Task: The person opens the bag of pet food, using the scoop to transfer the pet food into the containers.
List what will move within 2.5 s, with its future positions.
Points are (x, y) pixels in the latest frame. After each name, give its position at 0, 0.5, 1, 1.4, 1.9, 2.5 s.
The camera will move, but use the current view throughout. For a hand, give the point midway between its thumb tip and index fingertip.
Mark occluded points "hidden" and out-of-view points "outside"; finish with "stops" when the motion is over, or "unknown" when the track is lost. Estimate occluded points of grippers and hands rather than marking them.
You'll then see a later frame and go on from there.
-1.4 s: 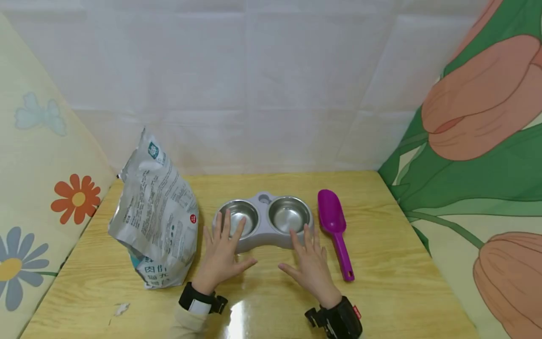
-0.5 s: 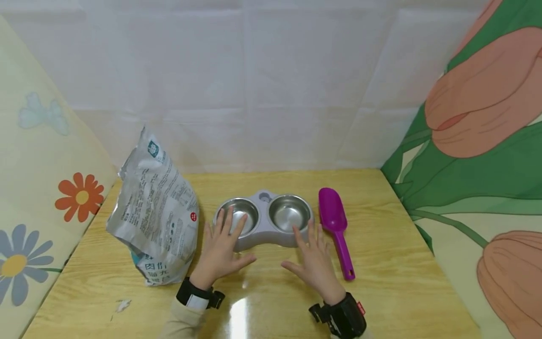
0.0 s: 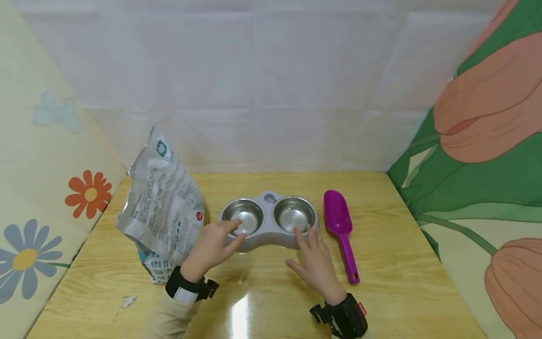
left hand: (255, 228) (235, 204) (182, 191) (144, 185) stops
right hand: (302, 245) (298, 247) (296, 245) (292, 242) (264, 225) (176, 213)

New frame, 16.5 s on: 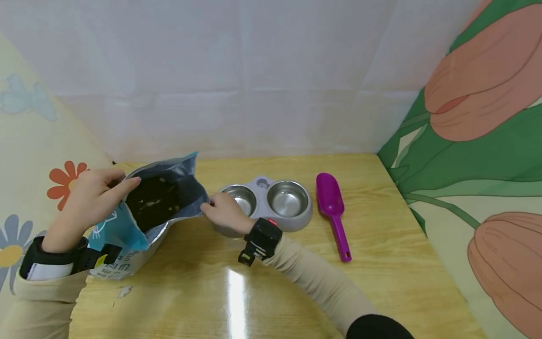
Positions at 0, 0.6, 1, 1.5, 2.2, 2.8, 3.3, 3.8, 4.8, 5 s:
silver and blue pet food bag: (140, 217) (150, 217) (156, 218) (153, 219) (155, 219) stops
left hand: (138, 188) (154, 191) (155, 191) (150, 195) (159, 199) stops
right hand: (217, 211) (207, 229) (218, 236) (215, 249) (221, 237) (276, 231) (322, 224) (349, 229) (352, 234) (353, 232)

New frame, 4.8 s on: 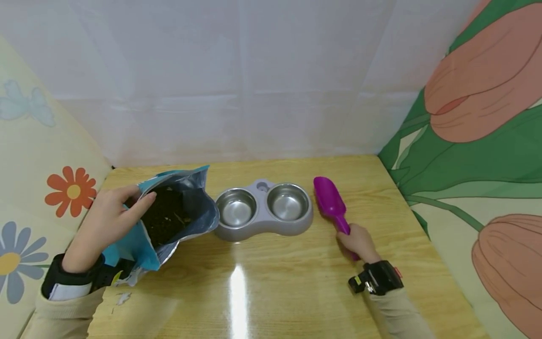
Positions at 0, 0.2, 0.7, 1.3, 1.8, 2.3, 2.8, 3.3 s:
purple plastic scoop: (335, 208) (335, 208) (330, 199) (296, 203) (263, 216) (216, 214) (194, 219) (183, 222)
right hand: (353, 237) (354, 235) (353, 227) (335, 229) (310, 232) (270, 223) (242, 219) (221, 219)

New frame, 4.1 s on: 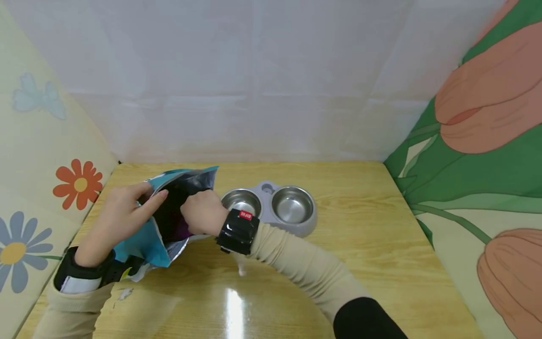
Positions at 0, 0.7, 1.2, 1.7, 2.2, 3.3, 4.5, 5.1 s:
purple plastic scoop: (180, 226) (176, 222) (171, 217) (171, 209) (180, 204) (195, 206) (203, 209) (219, 197)
left hand: (170, 200) (169, 200) (168, 199) (168, 199) (168, 198) (166, 198) (166, 198) (155, 194)
right hand: (205, 221) (201, 222) (195, 221) (201, 216) (218, 212) (232, 207) (241, 211) (264, 201)

